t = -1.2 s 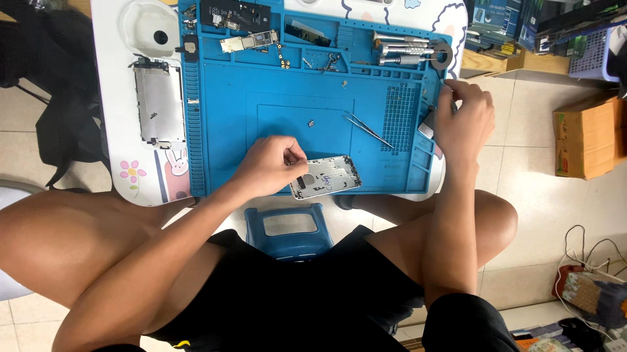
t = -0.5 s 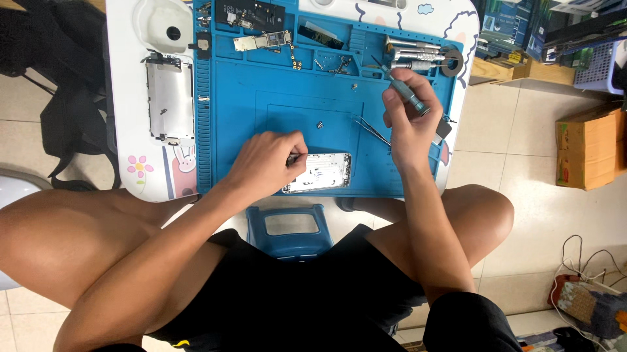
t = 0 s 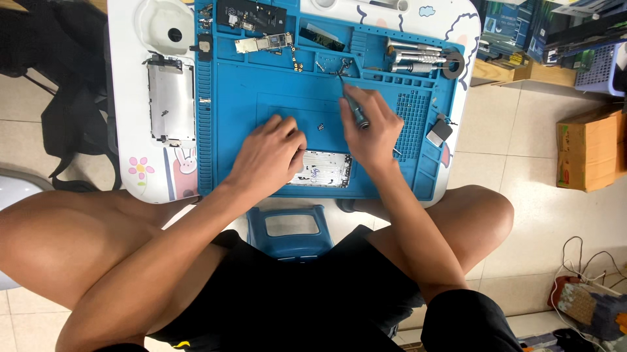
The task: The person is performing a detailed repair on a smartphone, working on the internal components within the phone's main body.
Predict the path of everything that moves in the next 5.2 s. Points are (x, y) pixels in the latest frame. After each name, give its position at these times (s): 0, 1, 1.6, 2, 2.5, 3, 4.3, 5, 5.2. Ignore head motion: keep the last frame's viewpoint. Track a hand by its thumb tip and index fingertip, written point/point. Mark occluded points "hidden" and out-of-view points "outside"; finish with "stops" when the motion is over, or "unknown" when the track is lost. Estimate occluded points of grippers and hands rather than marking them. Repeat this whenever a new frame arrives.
teal precision screwdriver: (354, 105) (341, 104) (369, 95) (379, 108) (371, 126) (371, 128) (372, 135) (366, 120) (368, 122)
left hand: (299, 145)/(293, 154) (299, 148)/(296, 154) (298, 151)/(296, 153) (315, 142)/(322, 136) (323, 133)/(326, 125) (321, 132)/(326, 130) (318, 137)/(325, 139) (324, 138)/(321, 142) (325, 138)/(323, 139)
right hand: (345, 98)/(344, 88) (334, 96)/(332, 87) (357, 92)/(353, 87) (384, 105)/(371, 107) (353, 126)/(358, 125) (353, 129)/(358, 128) (343, 137)/(346, 134) (352, 124)/(385, 90) (355, 127)/(399, 97)

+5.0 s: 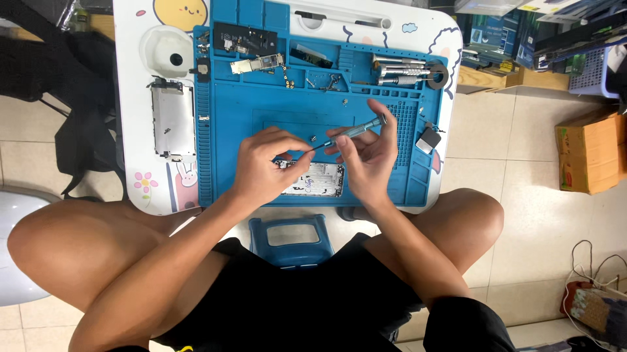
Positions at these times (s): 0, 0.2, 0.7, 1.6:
teal precision screwdriver: (353, 132) (354, 134) (355, 132) (379, 126)
left hand: (314, 150)/(311, 154) (315, 150)/(312, 151) (313, 147)/(316, 139) (289, 166)/(290, 164)
right hand: (339, 137)/(369, 104) (342, 139)/(381, 110) (349, 138)/(388, 110) (377, 132)/(418, 104)

